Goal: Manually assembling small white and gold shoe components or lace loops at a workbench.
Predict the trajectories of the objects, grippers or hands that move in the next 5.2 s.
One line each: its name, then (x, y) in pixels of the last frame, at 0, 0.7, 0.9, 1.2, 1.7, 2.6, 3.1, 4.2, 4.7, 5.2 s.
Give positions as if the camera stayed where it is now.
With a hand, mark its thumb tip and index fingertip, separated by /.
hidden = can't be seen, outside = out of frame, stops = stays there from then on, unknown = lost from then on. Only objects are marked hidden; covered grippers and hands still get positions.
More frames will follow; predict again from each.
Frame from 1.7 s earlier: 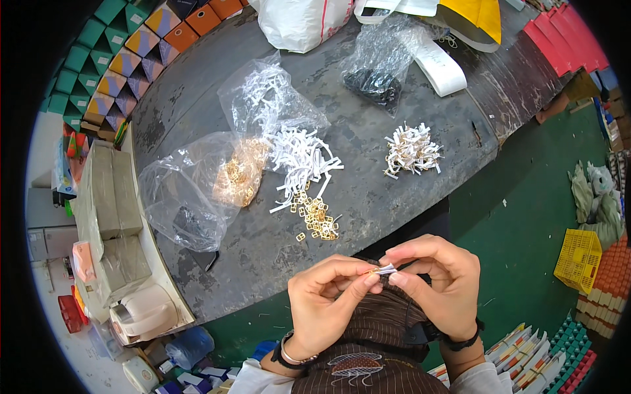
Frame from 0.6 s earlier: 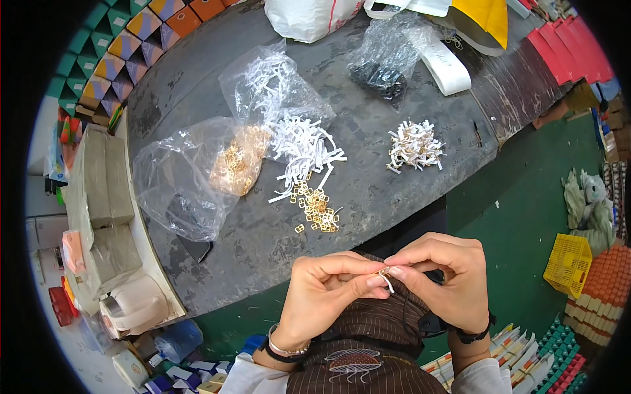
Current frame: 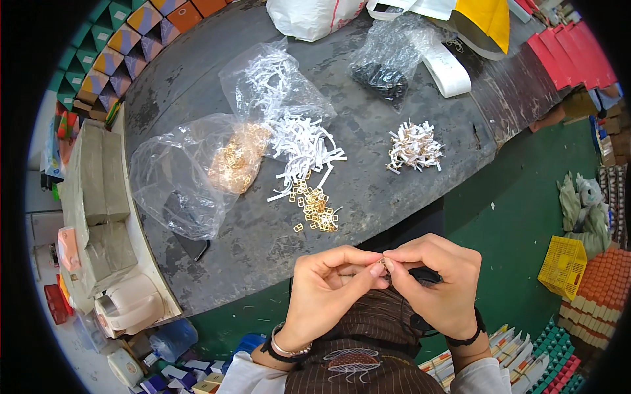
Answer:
white strap with gold buckle: (384, 265) (381, 266) (380, 263) (385, 259) (379, 260) (381, 272) (381, 269) (393, 274) (396, 279) (393, 285)
left hand: (379, 270)/(383, 255) (380, 270)/(386, 255) (378, 269)/(384, 253) (377, 262)/(383, 251) (376, 263)/(376, 255) (370, 272)/(369, 272) (370, 268)/(372, 269) (378, 284)/(386, 275) (378, 270)/(384, 253) (387, 282)/(393, 274)
right hand: (393, 261)/(392, 250) (395, 263)/(395, 255) (393, 263)/(393, 254) (395, 255)/(394, 249) (390, 260)/(389, 259) (394, 270)/(395, 276) (395, 266)/(397, 270) (395, 277)/(396, 277) (404, 273)/(401, 270) (403, 273)/(406, 280)

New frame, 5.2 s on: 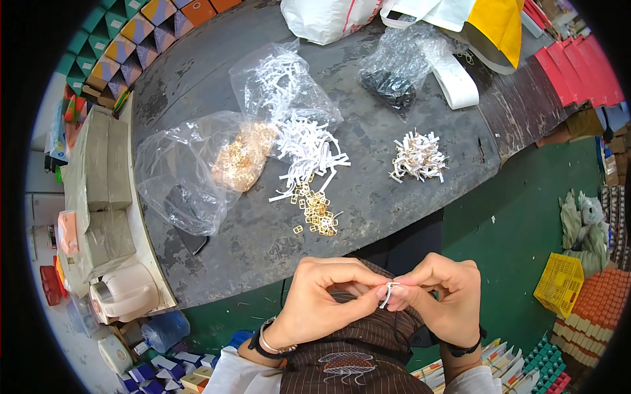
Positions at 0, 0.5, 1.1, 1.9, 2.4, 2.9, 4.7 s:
white strap with gold buckle: (387, 293) (379, 287) (383, 253) (392, 260) (395, 267) (390, 271) (392, 266)
left hand: (381, 289)/(388, 282) (373, 285)/(379, 283) (375, 261)/(375, 253) (383, 271)/(382, 257) (380, 277)/(381, 264) (382, 273)/(381, 267) (382, 272)/(384, 270)
right hand: (397, 281)/(400, 288) (387, 278)/(388, 284) (383, 276)/(393, 260) (394, 265)/(408, 247) (397, 275)/(410, 236) (398, 266)/(396, 259) (405, 255)/(425, 240)

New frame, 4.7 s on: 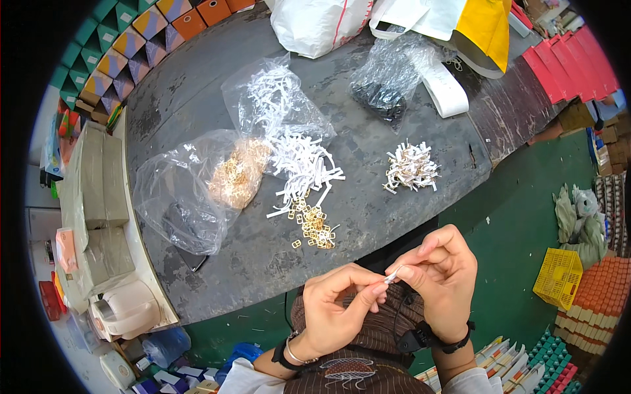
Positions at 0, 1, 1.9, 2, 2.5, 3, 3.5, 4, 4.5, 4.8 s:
white strap with gold buckle: (390, 278) (387, 274) (381, 232) (395, 206) hidden hidden hidden hidden hidden hidden
short white strap: hidden hidden hidden hidden hidden (288, 220) (315, 230) (358, 277) (372, 273) (380, 275)
small gold buckle: hidden hidden hidden hidden hidden hidden (338, 240) (370, 296) (388, 284) (394, 282)
left hand: (381, 283)/(383, 282) (377, 279)/(383, 273) (372, 248)/(368, 256) (356, 241)/(350, 247) (321, 204)/(314, 204) (287, 226)/(287, 221) (314, 238)/(314, 228) (358, 287)/(372, 283) (381, 284)/(386, 275) (383, 287)/(391, 278)
right hand: (402, 267)/(421, 252) (398, 266)/(406, 254) (390, 229)/(391, 226) (401, 204)/(402, 204) (391, 194)/(392, 183) (332, 233)/(335, 230) (350, 239)/(346, 236) (380, 293)/(379, 304) (384, 292)/(396, 280) (399, 287)/(398, 276)

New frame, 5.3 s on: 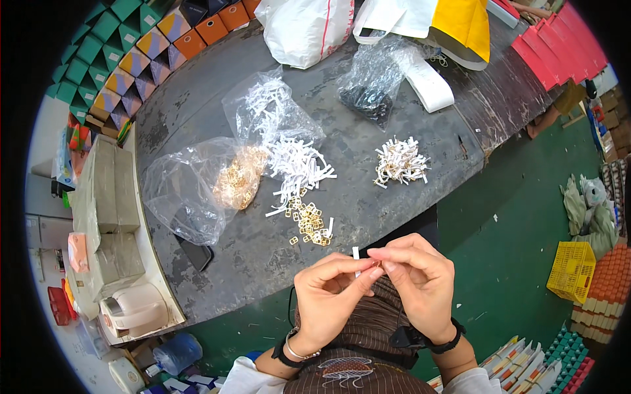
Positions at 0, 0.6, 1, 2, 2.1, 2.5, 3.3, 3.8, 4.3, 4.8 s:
short white strap: (356, 260) (359, 282) (356, 281) (352, 277) (352, 280) (367, 278) stops
small gold buckle: (380, 264) (383, 270) (377, 273) (371, 269) (372, 270) (376, 266) (377, 263) (374, 275) stops
left hand: (375, 273)/(374, 259) (363, 278)/(366, 270) (363, 281)/(369, 276) (358, 279)/(359, 278) (360, 279)/(362, 276) (369, 280)/(373, 269) (358, 281)/(366, 263) (364, 289)/(362, 281) (365, 287)/(361, 278) (364, 285)/(357, 269)
right hand: (387, 260)/(378, 246) (392, 264)/(390, 250) (387, 267)/(387, 255) (381, 264)/(382, 257) (381, 262)/(382, 256) (383, 263)/(384, 252) (384, 258)/(382, 242) (382, 266)/(380, 251) (379, 269)/(379, 257) (373, 271)/(374, 260)

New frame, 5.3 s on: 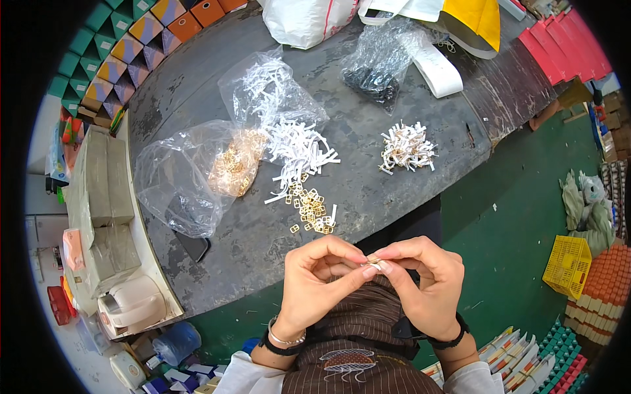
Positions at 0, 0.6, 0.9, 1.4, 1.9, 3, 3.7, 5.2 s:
short white strap: (376, 264) (376, 258) (376, 258) (381, 255) (377, 258) (377, 259) (379, 262) (366, 256)
left hand: (368, 269)/(364, 258) (366, 265)/(361, 255) (366, 262)/(362, 256) (366, 262)/(368, 251) (366, 264)/(369, 254) (364, 266)/(367, 253) (363, 263)/(370, 252) (365, 258)/(369, 245)
right hand: (384, 259)/(381, 252) (387, 256)/(388, 246) (391, 249)/(391, 242) (390, 257)/(390, 242) (388, 257)/(386, 249) (382, 263)/(384, 247) (386, 262)/(382, 251) (380, 260)/(376, 245)

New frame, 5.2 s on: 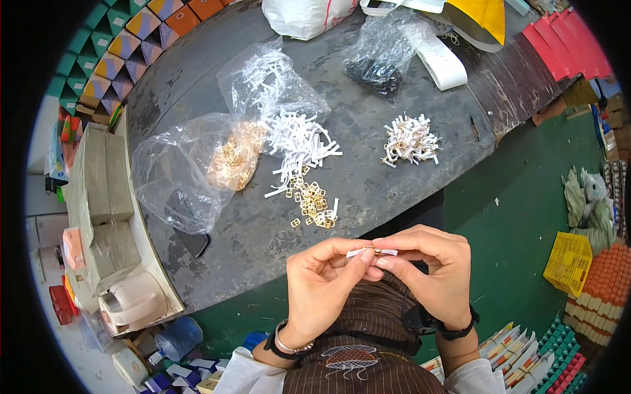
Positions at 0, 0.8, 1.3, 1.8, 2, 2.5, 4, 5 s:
short white strap: (369, 252) (363, 252) (365, 251) (360, 248) (360, 247) (363, 249) (353, 250) (365, 247)
left hand: (368, 254)/(372, 241) (366, 255)/(373, 242) (367, 253)/(374, 240) (364, 251)/(367, 235) (364, 251)/(368, 236) (367, 255)/(370, 237) (347, 249)/(350, 249) (360, 252)/(360, 244)
right hand: (383, 257)/(379, 242) (386, 255)/(377, 241) (383, 252)/(377, 240) (382, 246)/(375, 236) (382, 245)/(375, 235) (381, 246)/(377, 236) (373, 249)/(372, 260) (377, 250)/(383, 257)

